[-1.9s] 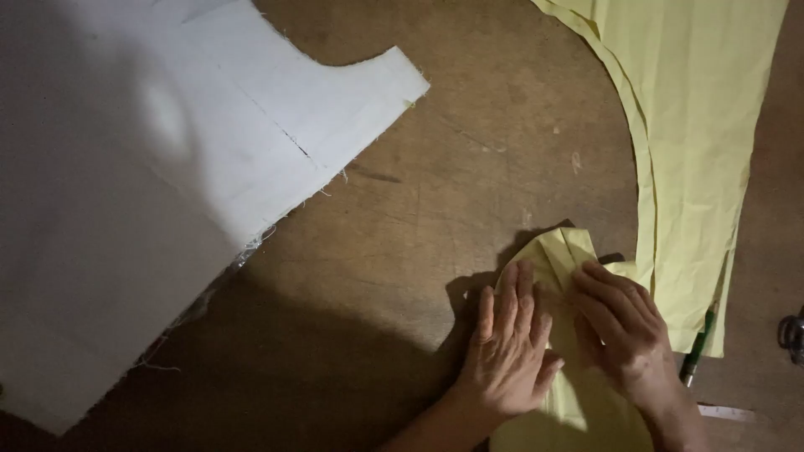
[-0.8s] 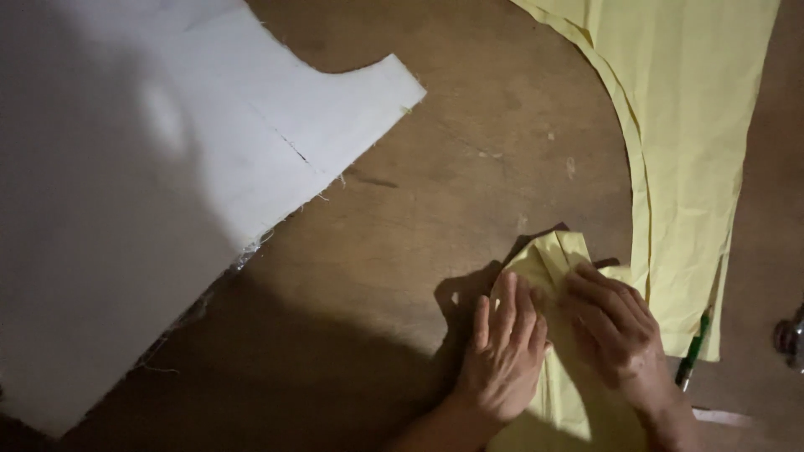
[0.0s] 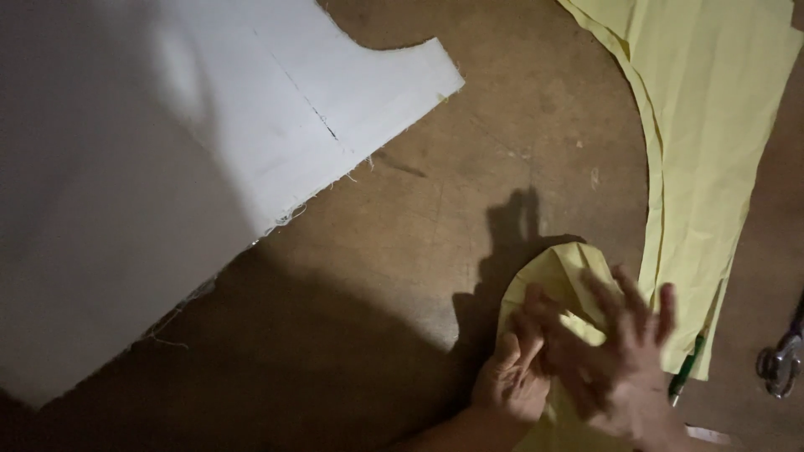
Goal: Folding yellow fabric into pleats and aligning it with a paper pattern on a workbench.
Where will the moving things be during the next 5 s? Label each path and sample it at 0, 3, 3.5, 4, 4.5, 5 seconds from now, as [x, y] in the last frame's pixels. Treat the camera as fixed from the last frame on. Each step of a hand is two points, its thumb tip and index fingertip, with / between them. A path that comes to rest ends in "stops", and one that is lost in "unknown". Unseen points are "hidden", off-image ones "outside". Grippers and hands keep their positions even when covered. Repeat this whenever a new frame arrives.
small pleated yellow piece: [565, 345] hidden hidden hidden [587, 310] [584, 364]
white curved pattern piece: [151, 132] [256, 245] [262, 244] [267, 247] [215, 198] [215, 198]
right hand: [549, 328]/[529, 304] [414, 164]/[377, 120] [386, 144]/[334, 89] [349, 120]/[284, 46] [520, 244]/[490, 206] [594, 333]/[595, 300]

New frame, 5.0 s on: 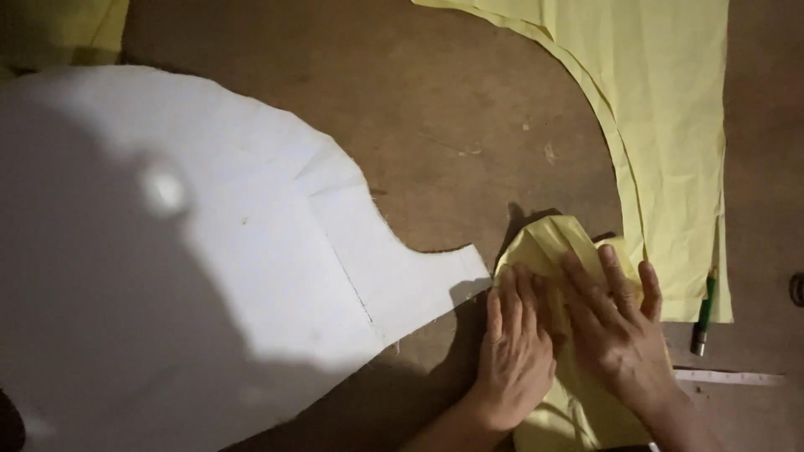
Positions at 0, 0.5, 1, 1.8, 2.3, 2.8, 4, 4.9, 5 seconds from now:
small pleated yellow piece: [565, 339] [582, 333] [583, 335] [579, 337] [573, 348] [596, 345] [612, 340] [618, 334] [617, 334]
left hand: [552, 339]/[538, 279] [561, 345]/[542, 297] [565, 341]/[548, 284] [570, 351]/[564, 342] [539, 325]/[540, 268] [548, 326]/[534, 288] [547, 286]/[568, 261] [567, 284]/[564, 266] [567, 285]/[562, 266]
right hand: [570, 307]/[557, 275] [563, 300]/[559, 265] [553, 290]/[558, 254] [556, 297]/[542, 247] [558, 290]/[542, 250] [641, 303]/[659, 262] [633, 285]/[635, 254] [622, 293]/[640, 256] [621, 291]/[631, 263]

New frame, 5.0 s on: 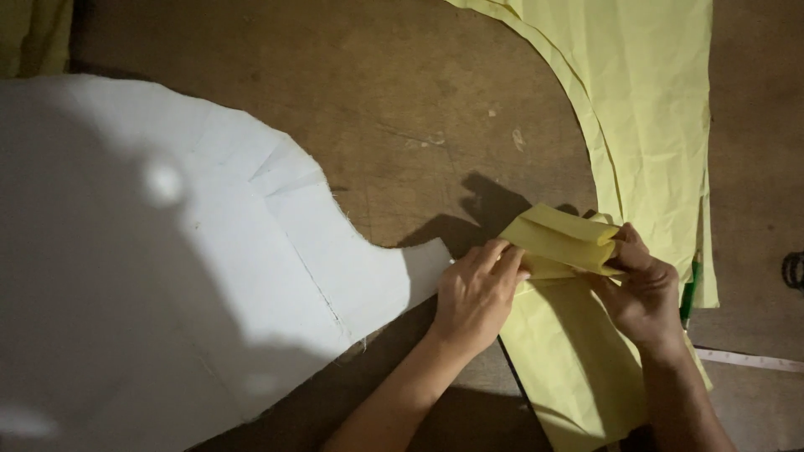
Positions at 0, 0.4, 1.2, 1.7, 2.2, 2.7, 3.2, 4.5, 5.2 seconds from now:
left hand: [524, 270]/[517, 252] [504, 266]/[515, 264] [503, 270]/[515, 251] [499, 266]/[513, 265] [495, 267]/[511, 266] [501, 266]/[515, 258] [499, 274]/[509, 245] [501, 273]/[498, 256] [504, 268]/[507, 263]
right hand: [576, 273]/[584, 244] [586, 279]/[576, 236] [565, 275]/[563, 252] [580, 278]/[567, 275] [586, 294]/[587, 288] [570, 275]/[576, 268] [574, 267]/[577, 258] [551, 266]/[565, 259] [586, 273]/[619, 274]

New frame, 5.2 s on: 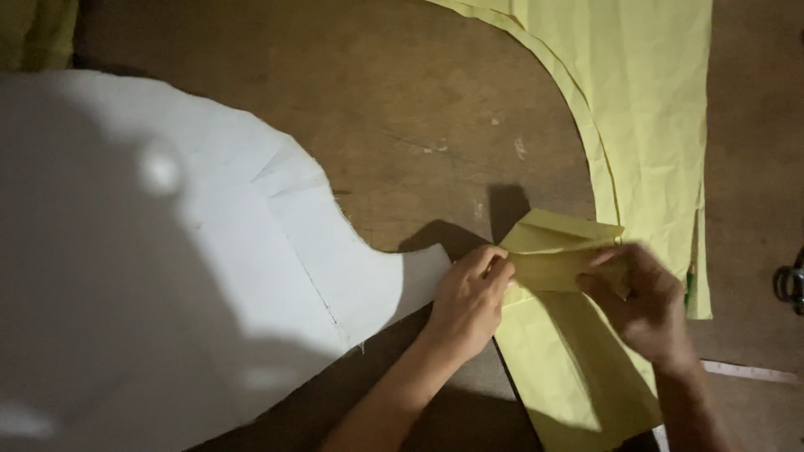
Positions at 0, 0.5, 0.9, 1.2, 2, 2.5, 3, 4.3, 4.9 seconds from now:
left hand: [503, 275]/[507, 271] [511, 279]/[504, 276] [509, 282]/[501, 274] [509, 281]/[505, 265] [488, 275]/[502, 266] [490, 275]/[508, 262] [490, 274]/[505, 267] [517, 272]/[524, 264] [512, 274]/[524, 266]
right hand: [585, 282]/[617, 284] [580, 298]/[556, 253] [576, 323]/[538, 272] [575, 314]/[555, 284] [590, 293]/[586, 248] [575, 288]/[577, 271] [588, 269]/[580, 269] [596, 285]/[578, 267] [591, 261]/[623, 246]

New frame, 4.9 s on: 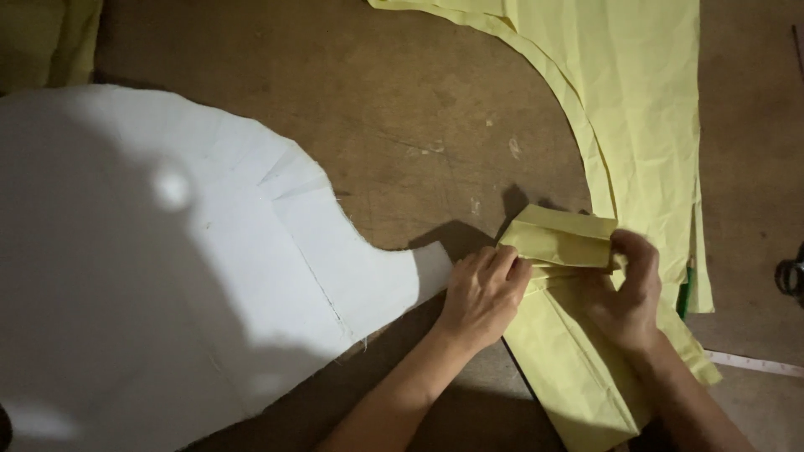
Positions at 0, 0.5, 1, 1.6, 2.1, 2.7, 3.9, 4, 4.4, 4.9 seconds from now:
small pleated yellow piece: [574, 320] [570, 321] [571, 322] [567, 330] [566, 332] [628, 315] [564, 331] [563, 329] [567, 327] [566, 320]
left hand: [509, 271]/[519, 263] [505, 279]/[515, 261] [493, 285]/[500, 272] [529, 330]/[519, 278] [522, 311]/[513, 284] [705, 425]/[678, 337] [479, 320]/[496, 277] [496, 318]/[503, 275] [516, 306]/[524, 273] [517, 304]/[525, 271]
right hand: [585, 256]/[615, 240] [543, 282]/[555, 260] [546, 282]/[548, 262] [537, 277]/[547, 263] [545, 292]/[549, 282] [577, 340]/[573, 308] [547, 277]/[553, 260] [542, 277]/[551, 256] [551, 276]/[559, 253] [565, 256]/[569, 242]

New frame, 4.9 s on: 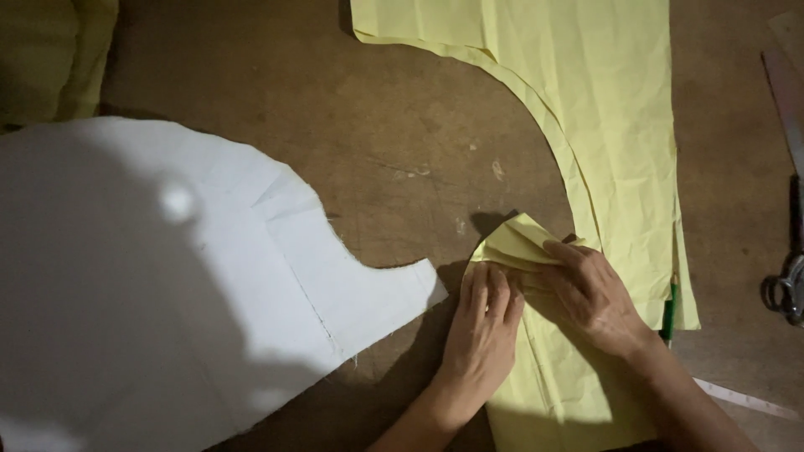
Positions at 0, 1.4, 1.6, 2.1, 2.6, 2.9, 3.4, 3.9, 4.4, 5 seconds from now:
left hand: [506, 318]/[512, 285] [483, 290]/[471, 259] [480, 293]/[483, 257] [493, 315]/[507, 280] [498, 317]/[506, 282] [499, 312]/[503, 282] [498, 318]/[503, 283] [496, 320]/[505, 286] [501, 317]/[498, 274] [508, 317]/[494, 270]
right hand: [551, 270]/[553, 257] [528, 293]/[528, 275] [518, 295]/[521, 273] [607, 271]/[610, 248] [545, 267]/[554, 223] [542, 259]/[545, 217] [539, 254]/[532, 223] [546, 256]/[540, 220] [545, 296]/[576, 235] [523, 278]/[531, 264]

